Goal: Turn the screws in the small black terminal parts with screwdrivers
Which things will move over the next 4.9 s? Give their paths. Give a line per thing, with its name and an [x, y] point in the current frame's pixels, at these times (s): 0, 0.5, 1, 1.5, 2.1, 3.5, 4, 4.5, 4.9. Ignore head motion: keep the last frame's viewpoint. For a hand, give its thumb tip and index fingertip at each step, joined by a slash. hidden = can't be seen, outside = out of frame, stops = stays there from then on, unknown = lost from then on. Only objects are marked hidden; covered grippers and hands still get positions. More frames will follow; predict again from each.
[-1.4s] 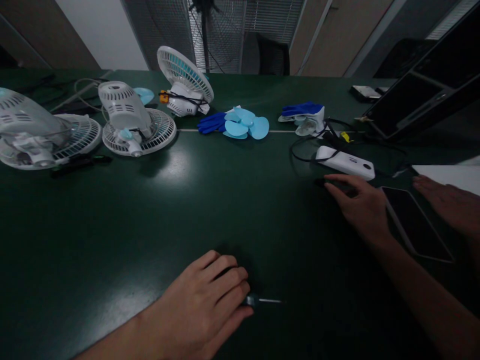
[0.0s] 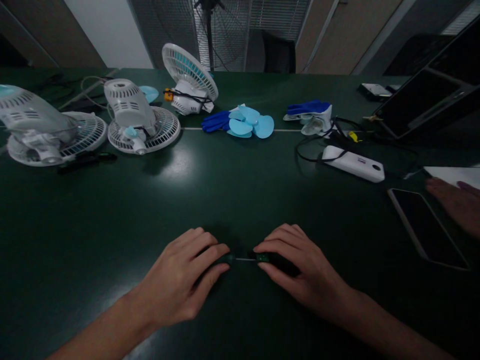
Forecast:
green-handled screwdriver: [229, 259] [229, 258] [231, 263] [231, 259] [230, 247] [198, 213] stops
small black plastic housing: [264, 259] [264, 257] [265, 258] [265, 258] [260, 258] [335, 188] stops
tiny green circuit board: [263, 258] [262, 256] [261, 259] [264, 257] hidden [350, 199] [366, 191] hidden hidden
left hand: [220, 264]/[231, 254] [220, 261]/[230, 251] [224, 269]/[233, 256] [227, 265]/[236, 255] [223, 257]/[230, 243] [198, 223]/[196, 212] stops
right hand: [265, 264]/[254, 254] [266, 262]/[258, 254] [262, 263]/[255, 255] [264, 263]/[258, 257] [266, 262]/[257, 253] [351, 199]/[357, 201] [369, 191]/[378, 193] [345, 186]/[344, 176] [337, 189]/[336, 180]

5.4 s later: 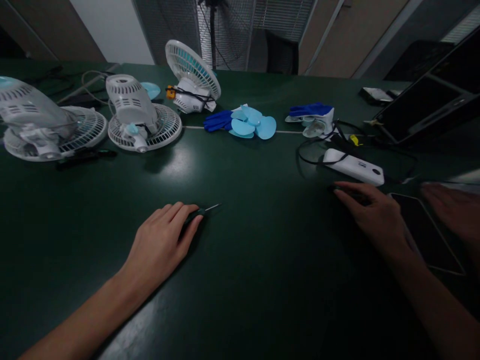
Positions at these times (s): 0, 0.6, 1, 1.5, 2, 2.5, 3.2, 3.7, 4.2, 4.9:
green-handled screwdriver: [201, 212] [201, 212] [215, 236] [225, 263] [236, 260] [221, 241] [207, 221] stops
small black plastic housing: [336, 190] [336, 190] [289, 223] [259, 261] [263, 258] [265, 252] [337, 190] stops
tiny green circuit board: hidden hidden [289, 222] [260, 261] hidden hidden [301, 253] [331, 222] [354, 197] [353, 196]
left hand: [201, 222]/[198, 210] [200, 222]/[198, 211] [208, 243]/[217, 229] [216, 268]/[229, 257] [226, 268]/[235, 249] [213, 248]/[221, 232] [204, 234]/[208, 219] stops
right hand: [338, 193]/[337, 184] [337, 194]/[337, 184] [294, 233]/[289, 211] [265, 268]/[254, 255] [266, 265]/[254, 248] [274, 258]/[263, 248] [334, 197]/[338, 184] [318, 231]/[316, 229] [355, 196]/[361, 193] [355, 192]/[359, 186]

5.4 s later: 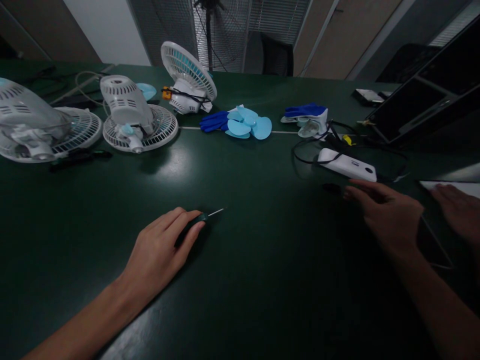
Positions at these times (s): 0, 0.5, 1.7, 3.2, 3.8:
green-handled screwdriver: [203, 217] [204, 217] [204, 217] [219, 261] [214, 240]
small black plastic housing: [331, 188] hidden [331, 187] [253, 260] [253, 260]
tiny green circuit board: [347, 193] hidden hidden [254, 260] hidden
left hand: [199, 229]/[202, 216] [201, 229]/[204, 215] [200, 230]/[203, 216] [209, 265]/[221, 254] [207, 248]/[216, 232]

